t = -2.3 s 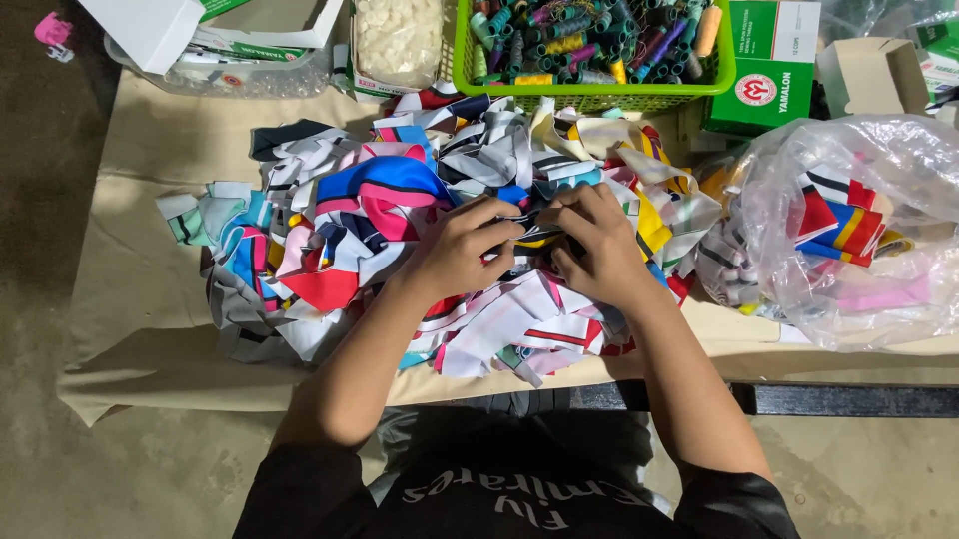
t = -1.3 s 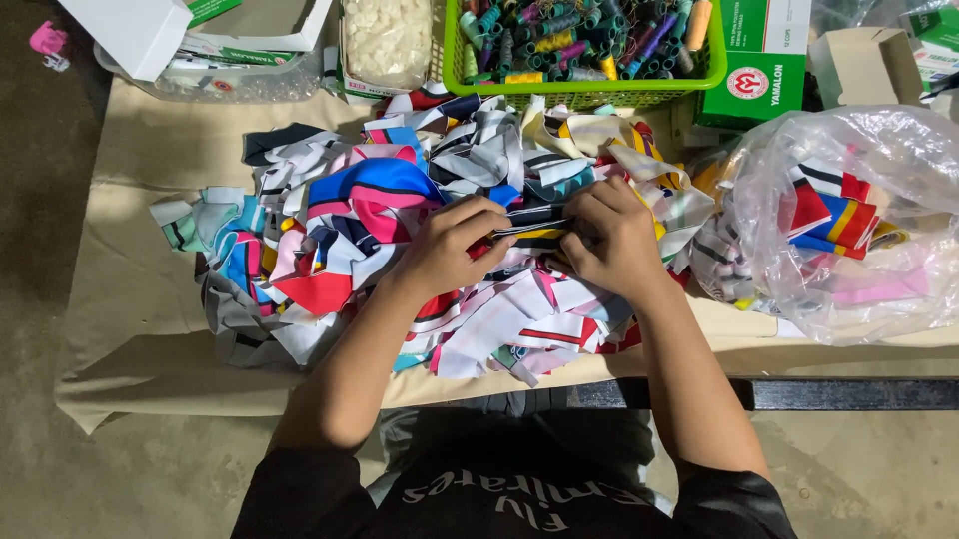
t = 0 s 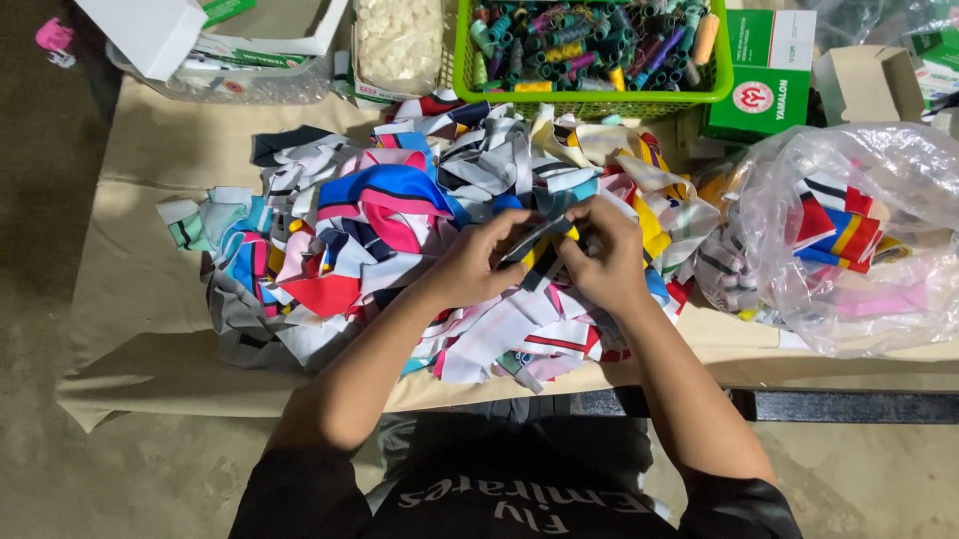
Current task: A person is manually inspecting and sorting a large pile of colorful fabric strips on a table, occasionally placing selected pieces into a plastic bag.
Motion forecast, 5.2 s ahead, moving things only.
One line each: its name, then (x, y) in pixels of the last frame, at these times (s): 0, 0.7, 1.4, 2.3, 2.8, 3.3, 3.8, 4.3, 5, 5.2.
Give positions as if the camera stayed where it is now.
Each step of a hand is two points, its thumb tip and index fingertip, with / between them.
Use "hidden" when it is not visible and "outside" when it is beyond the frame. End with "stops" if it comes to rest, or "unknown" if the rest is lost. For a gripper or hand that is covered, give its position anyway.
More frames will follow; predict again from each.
black fabric strip with yellow stripe: (542, 243) (529, 245) (533, 250) (543, 236) (541, 242) (526, 235) (515, 228) (532, 234) (540, 230) (733, 260)
left hand: (524, 266)/(538, 219) (524, 242)/(510, 267) (538, 254)/(528, 220) (527, 246)/(546, 211) (530, 253)/(529, 225) (512, 232)/(523, 241) (513, 226)/(514, 223) (527, 239)/(530, 223) (524, 236)/(524, 218) (518, 242)/(523, 229)
right hand: (561, 237)/(565, 220) (547, 221)/(548, 214) (537, 234)/(523, 220) (560, 249)/(549, 209) (574, 239)/(568, 219) (546, 235)/(535, 229) (536, 241)/(531, 239) (539, 246)/(543, 218) (539, 239)/(545, 220) (734, 271)/(771, 259)

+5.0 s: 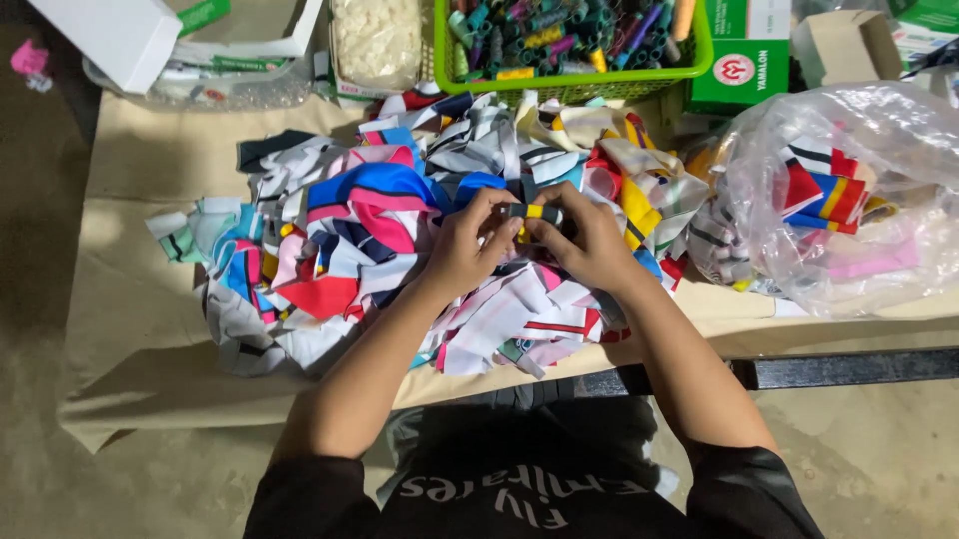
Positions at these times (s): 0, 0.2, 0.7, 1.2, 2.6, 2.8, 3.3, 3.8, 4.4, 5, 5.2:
black fabric strip with yellow stripe: (532, 216) (725, 229) (862, 173) stops
yellow and white fabric strip with teal stripe: hidden hidden hidden hidden (511, 262) (585, 220) (538, 306) (504, 224) (521, 243) (557, 204) (621, 232)
left hand: (517, 222)/(515, 205) (512, 229)/(515, 215) (519, 223)/(519, 222) (507, 208)/(511, 200) (510, 305)/(524, 301) (499, 286)/(494, 271) (503, 236)/(551, 257) (413, 163)/(379, 131) (508, 267)/(502, 211) (527, 277)/(530, 251) (577, 359)/(590, 338)
right hand: (532, 225)/(537, 205) (727, 240)/(762, 225) (738, 251)/(747, 242) (583, 186)/(602, 159) (515, 281)/(506, 264) (654, 187)/(624, 169) (554, 290)/(503, 274) (577, 278)/(561, 254) (573, 250)/(561, 237) (626, 167)/(611, 164) (604, 159)/(638, 114)

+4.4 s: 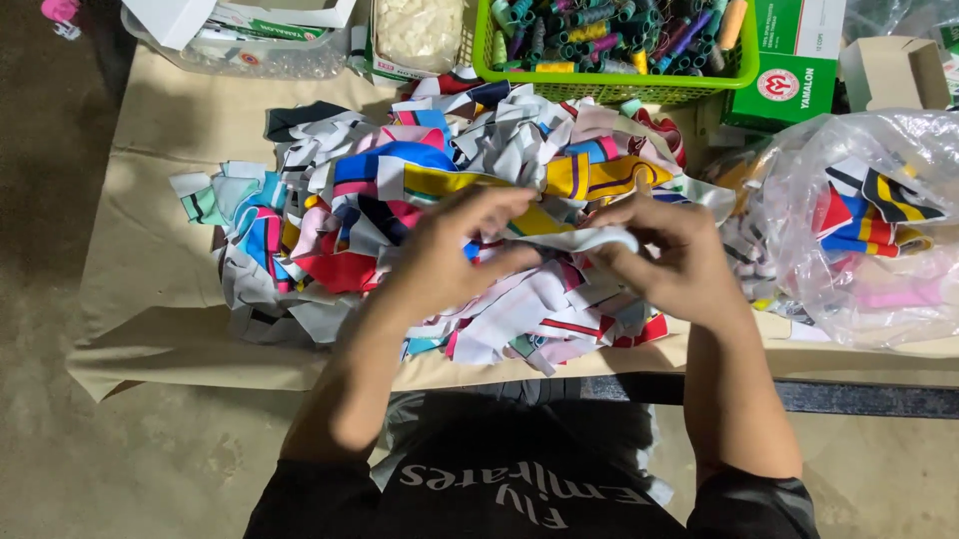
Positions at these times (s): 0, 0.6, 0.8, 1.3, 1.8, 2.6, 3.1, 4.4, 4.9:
yellow and white fabric strip with teal stripe: (547, 232) (587, 196) (649, 231) (584, 234) (555, 223) (488, 176) (502, 171) (523, 186) (535, 214)
left hand: (531, 255)/(531, 197) (549, 266)/(555, 241) (593, 353)/(607, 333) (573, 192)/(581, 167) (503, 123)/(511, 138) (407, 88)/(417, 115) (428, 89)/(429, 125) (436, 124)/(434, 121) (515, 179)/(522, 182)
right hand: (598, 244)/(588, 230) (660, 166)/(646, 160) (641, 155)/(681, 111) (560, 221)/(567, 185) (549, 247)/(538, 235) (554, 252)/(533, 260) (556, 216)/(541, 251) (608, 186)/(584, 203) (563, 230)/(554, 246)

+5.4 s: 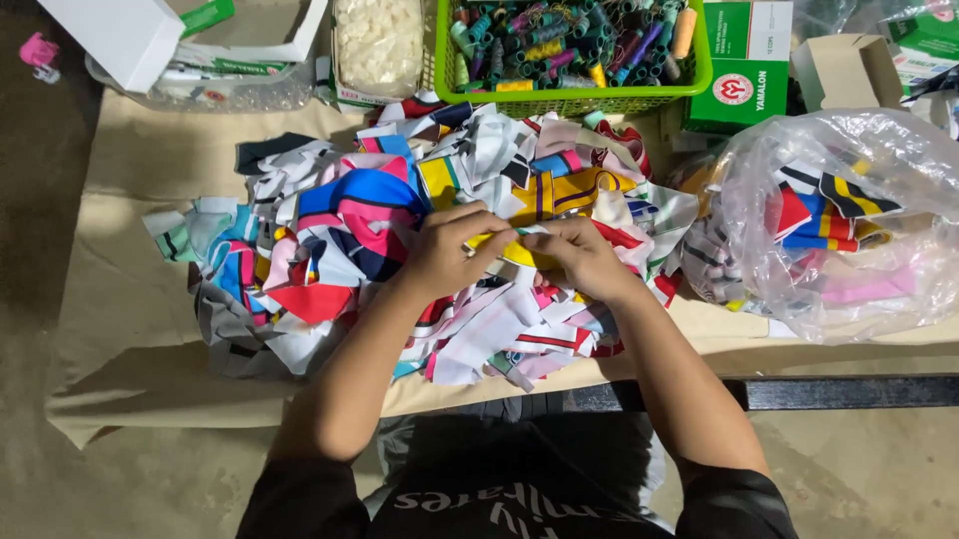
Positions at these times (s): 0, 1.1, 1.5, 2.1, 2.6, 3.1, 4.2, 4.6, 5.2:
yellow and white fabric strip with teal stripe: (509, 244) (511, 237) (492, 237) (499, 225) (522, 212) (505, 237) (505, 239) (531, 250) (529, 224)
left hand: (514, 234)/(513, 235) (511, 239)/(502, 233) (486, 218)/(497, 216) (453, 200)/(480, 197) (460, 227)/(487, 237) (502, 230)/(497, 245) (507, 229)/(494, 232) (519, 242)/(510, 245) (523, 242)/(497, 250)
right hand: (528, 239)/(529, 265) (538, 235)/(533, 238) (499, 265)/(503, 239) (527, 233)/(520, 220) (557, 211)/(560, 200) (521, 235)/(519, 221) (537, 221)/(531, 227) (577, 257)/(584, 253) (579, 225)/(573, 218)

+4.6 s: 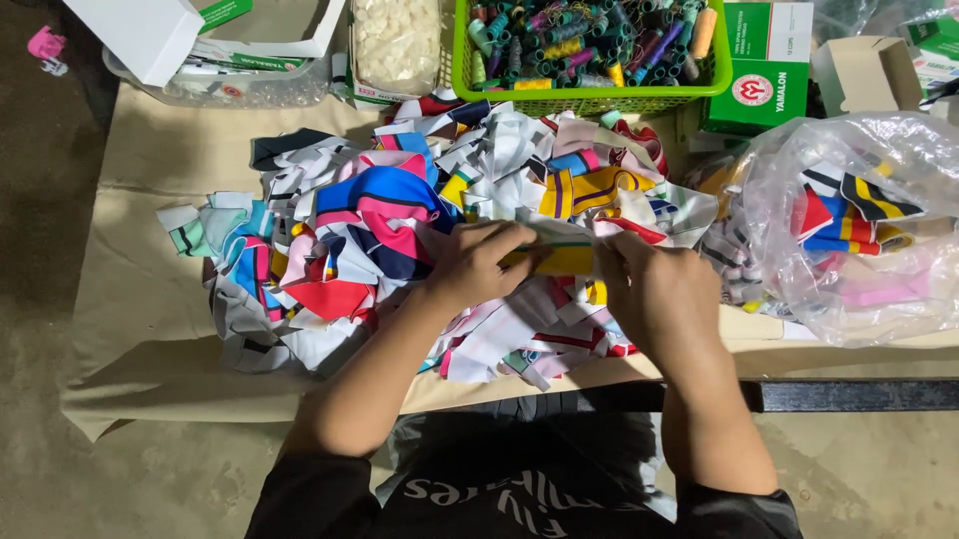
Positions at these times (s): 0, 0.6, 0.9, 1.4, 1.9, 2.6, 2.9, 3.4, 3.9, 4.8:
yellow and white fabric strip with teal stripe: (557, 250) (557, 225) (593, 177) (571, 177) (587, 185) (594, 188) (596, 196) (522, 161) (485, 165) (529, 188)
left hand: (545, 243)/(536, 244) (552, 243)/(523, 250) (520, 227)/(488, 241) (456, 171)/(459, 154) (474, 182)/(485, 180) (468, 181)/(487, 176) (476, 185)/(476, 182) (396, 150)/(395, 148) (360, 146)/(358, 137) (479, 192)/(470, 187)
right hand: (604, 259)/(611, 255) (607, 227)/(602, 220) (721, 145)/(698, 139) (704, 183)/(676, 188) (721, 186)/(705, 162) (714, 212)/(700, 183) (722, 216)/(710, 188) (657, 164)/(639, 166) (611, 174)/(609, 171) (591, 198)/(594, 191)

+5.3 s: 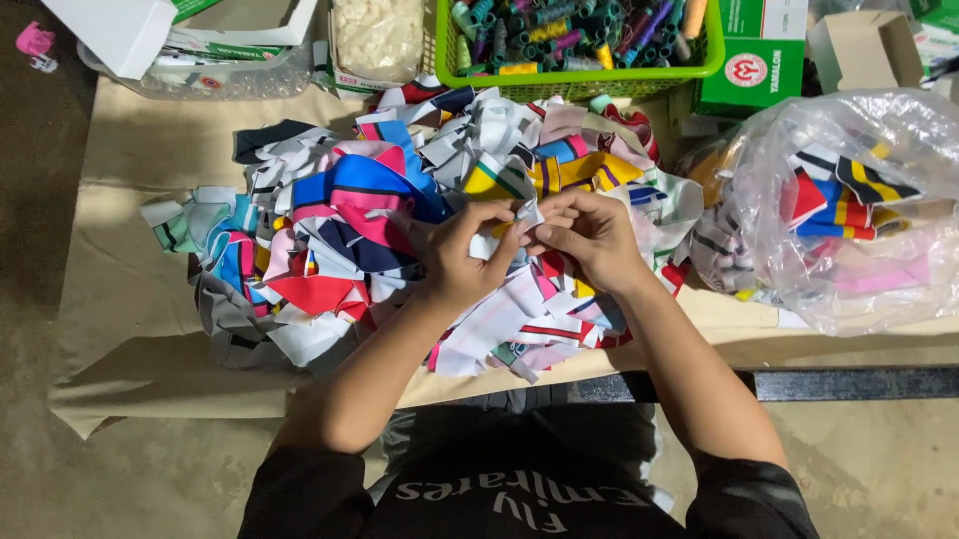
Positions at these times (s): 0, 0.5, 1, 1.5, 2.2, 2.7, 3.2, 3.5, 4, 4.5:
yellow and white fabric strip with teal stripe: (502, 192) (505, 191) (545, 196) (532, 198) (539, 199) (546, 195) (553, 204) (505, 233) (530, 239) (526, 216)
left hand: (522, 224)/(511, 219) (528, 218)/(538, 217) (495, 186)/(506, 172) (485, 191)/(493, 183) (490, 194)/(499, 188) (494, 205)/(498, 192) (509, 230)/(516, 221) (511, 217)/(518, 226) (527, 248)/(538, 247) (525, 232)/(523, 223)
right hand: (537, 232)/(531, 212) (548, 217)/(552, 166) (578, 211)/(569, 201) (582, 200)/(574, 189) (587, 197)/(582, 186) (599, 177)/(600, 167) (591, 176)/(595, 161) (511, 247)/(514, 225) (547, 241)/(531, 228) (558, 218)/(554, 193)

